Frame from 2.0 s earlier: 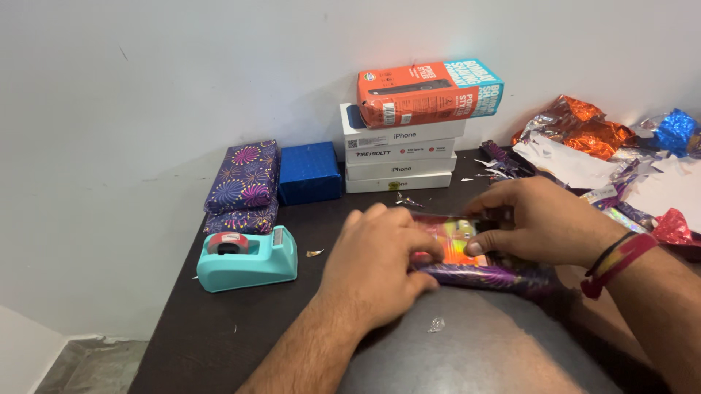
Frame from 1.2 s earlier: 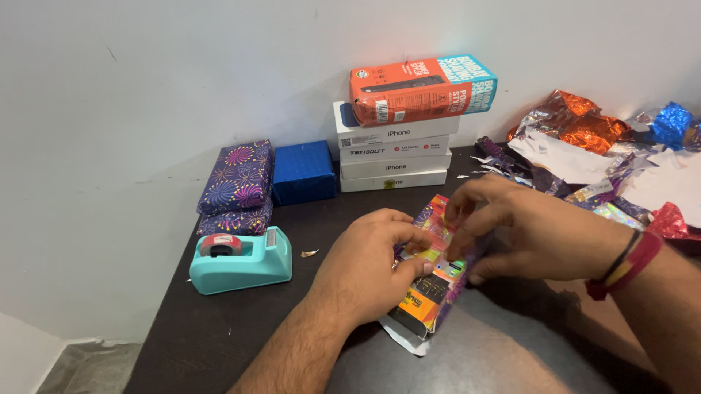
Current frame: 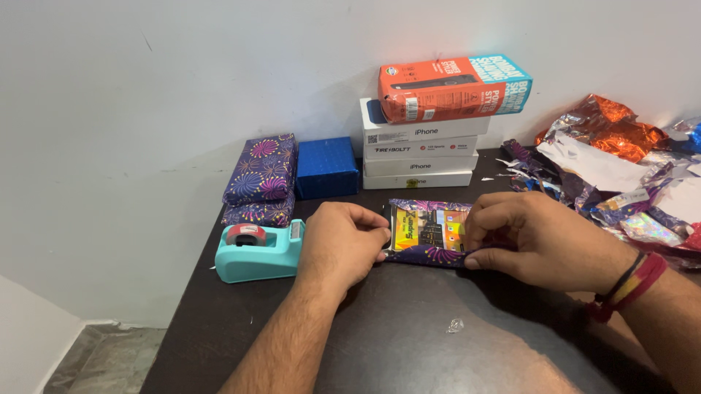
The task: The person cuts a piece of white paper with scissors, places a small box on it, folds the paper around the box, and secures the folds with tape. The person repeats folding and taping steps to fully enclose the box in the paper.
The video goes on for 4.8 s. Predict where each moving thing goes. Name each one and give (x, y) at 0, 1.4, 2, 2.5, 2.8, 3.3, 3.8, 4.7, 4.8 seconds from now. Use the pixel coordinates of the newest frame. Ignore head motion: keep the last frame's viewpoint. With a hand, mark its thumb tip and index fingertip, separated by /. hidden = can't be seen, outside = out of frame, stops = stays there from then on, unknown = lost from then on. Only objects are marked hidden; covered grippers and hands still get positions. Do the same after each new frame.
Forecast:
colorful box partly wrapped in purple fireworks paper: (455, 233) (463, 229) (464, 230) (458, 228) (469, 230) (467, 233) (449, 241) (442, 238) (440, 238)
left hand: (385, 232)/(383, 230) (398, 240)/(394, 226) (417, 262)/(407, 219) (441, 238)/(434, 236) (437, 233)/(431, 237) (432, 234)/(439, 201) (413, 242)/(431, 206) (404, 236)/(414, 224) (405, 235)/(415, 222)
right hand: (472, 267)/(473, 254) (478, 264)/(489, 251) (487, 257)/(489, 252) (487, 241)/(492, 228) (521, 251)/(537, 240) (540, 257)/(526, 216) (526, 198)/(522, 195) (602, 192)/(609, 190) (617, 169)/(615, 156)

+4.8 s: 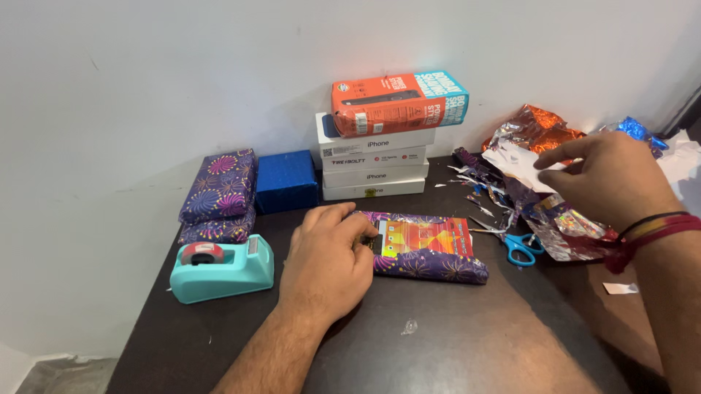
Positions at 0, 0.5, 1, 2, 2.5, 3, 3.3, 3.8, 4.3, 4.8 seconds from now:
colorful box partly wrapped in purple fireworks paper: (401, 247) (391, 252) (389, 254) (394, 261) stops
piece of clear tape: hidden hidden hidden hidden hidden hidden hidden hidden (267, 247) (281, 254)
left hand: (361, 247)/(370, 234) (386, 298)/(368, 221) (384, 304)/(367, 223) (192, 212)/(187, 206) (199, 249)/(205, 238) (211, 246)/(218, 255) (211, 245)/(216, 256) (222, 246)/(221, 254) (230, 247)/(232, 251) (244, 250)/(238, 253)
right hand: (546, 178)/(544, 166) (556, 169)/(579, 165) (551, 166)/(568, 165) (512, 185)/(524, 174) (355, 238)/(340, 226) (317, 254)/(319, 240) (259, 248)/(255, 245) (258, 253)/(275, 257) (266, 248)/(283, 253) (283, 252)/(291, 241)

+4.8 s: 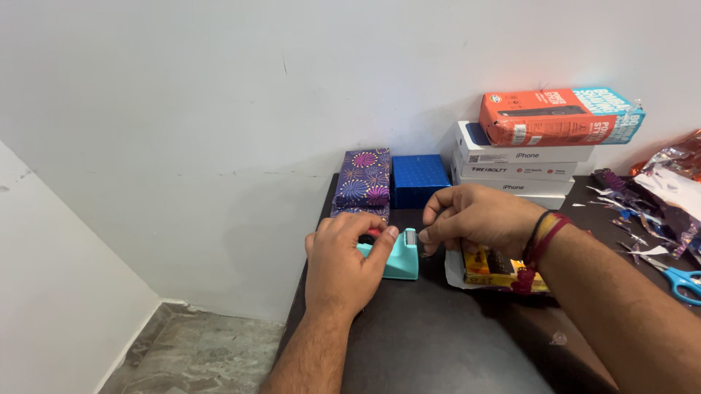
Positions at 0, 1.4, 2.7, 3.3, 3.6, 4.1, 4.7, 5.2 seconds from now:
colorful box partly wrapped in purple fireworks paper: (502, 270) (545, 261) (523, 262) (513, 260) (500, 261) (489, 265) (507, 268) (515, 262)
piece of clear tape: (421, 240) (539, 260) (526, 257) (504, 247) hidden hidden hidden (505, 249)
left hand: (394, 230)/(383, 232) (502, 283)/(488, 266) (506, 283)/(498, 262) (499, 300)/(495, 262) (499, 301)/(489, 260) (496, 304)/(476, 249) (495, 304)/(484, 256) (495, 302)/(488, 255)
right hand: (424, 238)/(430, 229) (558, 287)/(520, 210) (546, 278)/(522, 232) (513, 273)/(484, 236) (502, 274)/(466, 239) (489, 282)/(460, 239) (496, 281)/(470, 233) (502, 275)/(505, 223)

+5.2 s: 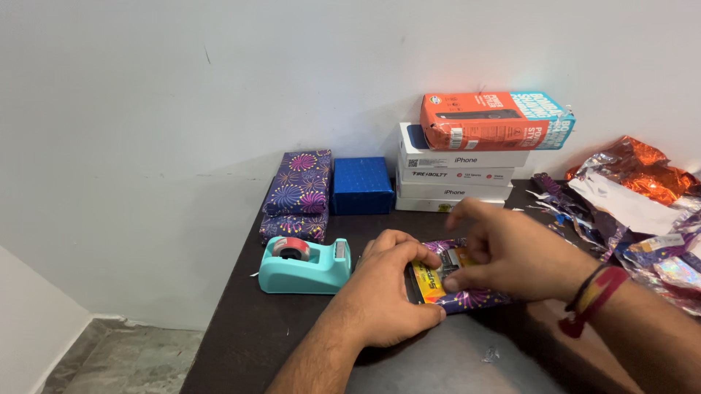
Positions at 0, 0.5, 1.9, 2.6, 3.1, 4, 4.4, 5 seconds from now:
piece of clear tape: hidden hidden hidden hidden hidden hidden (329, 242) (348, 248)
left hand: (438, 319)/(433, 267) (439, 306)/(436, 269) (456, 318)/(447, 245) (462, 324)/(460, 245) (269, 214)/(280, 206) (293, 207)/(302, 222) (314, 217)/(308, 234) (338, 245)/(314, 247)
right hand: (447, 288)/(451, 232) (487, 283)/(472, 272) (524, 294)/(546, 287) (518, 291)/(503, 251) (473, 283)/(457, 268) (326, 249)/(344, 254) (331, 242)/(345, 253) (358, 241)/(358, 220)

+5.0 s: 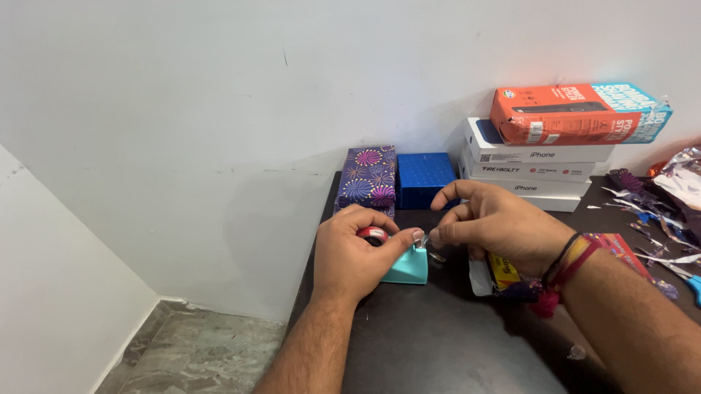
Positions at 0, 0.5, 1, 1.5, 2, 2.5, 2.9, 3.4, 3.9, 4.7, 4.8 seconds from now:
piece of clear tape: (426, 240) (442, 229) (576, 253) (575, 264) (559, 266) (550, 266) (543, 257) hidden hidden hidden hidden
left hand: (420, 237)/(394, 238) (421, 236)/(397, 237) (420, 230)/(412, 218) (543, 284)/(525, 214) (527, 279)/(547, 230) (519, 276)/(543, 232) (521, 275)/(531, 229) (516, 274)/(529, 233) (515, 274)/(544, 235) (544, 311)/(519, 220) (539, 304)/(509, 218)
right hand: (439, 233)/(434, 213) (445, 227)/(443, 206) (574, 234)/(553, 217) (572, 290)/(540, 216) (569, 280)/(545, 226) (552, 264)/(529, 224) (535, 268)/(530, 226) (537, 275)/(520, 228) (541, 272)/(563, 227) (609, 258)/(633, 249) (609, 276)/(629, 261)

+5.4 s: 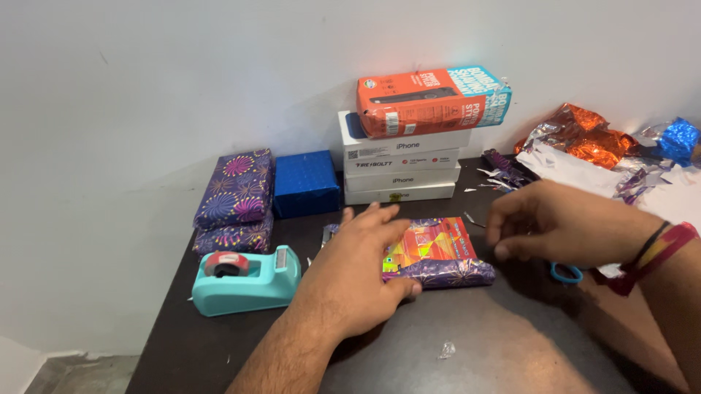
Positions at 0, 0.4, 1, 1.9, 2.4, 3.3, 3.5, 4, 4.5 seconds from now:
colorful box partly wrapped in purple fireworks paper: (411, 254) (391, 266) (391, 266) (391, 266) (391, 266) (391, 266) (391, 266) (420, 257) (416, 261)
piece of clear tape: hidden hidden hidden (262, 252) (297, 256) (455, 240) (462, 235) (460, 237) (429, 253)
left hand: (419, 289)/(408, 219) (270, 202)/(267, 197) (244, 211)/(236, 242) (239, 209)/(238, 219) (285, 245)/(264, 233) (263, 226)/(254, 218) (316, 238)/(312, 222) (421, 260)/(410, 223) (412, 259)/(407, 235)
right hand: (499, 255)/(494, 252) (454, 252)/(444, 238) (299, 248)/(290, 232) (264, 251)/(279, 262) (296, 252)/(309, 245) (460, 223)/(441, 208) (470, 223)/(452, 201) (467, 232)/(448, 195) (434, 249)/(422, 212)

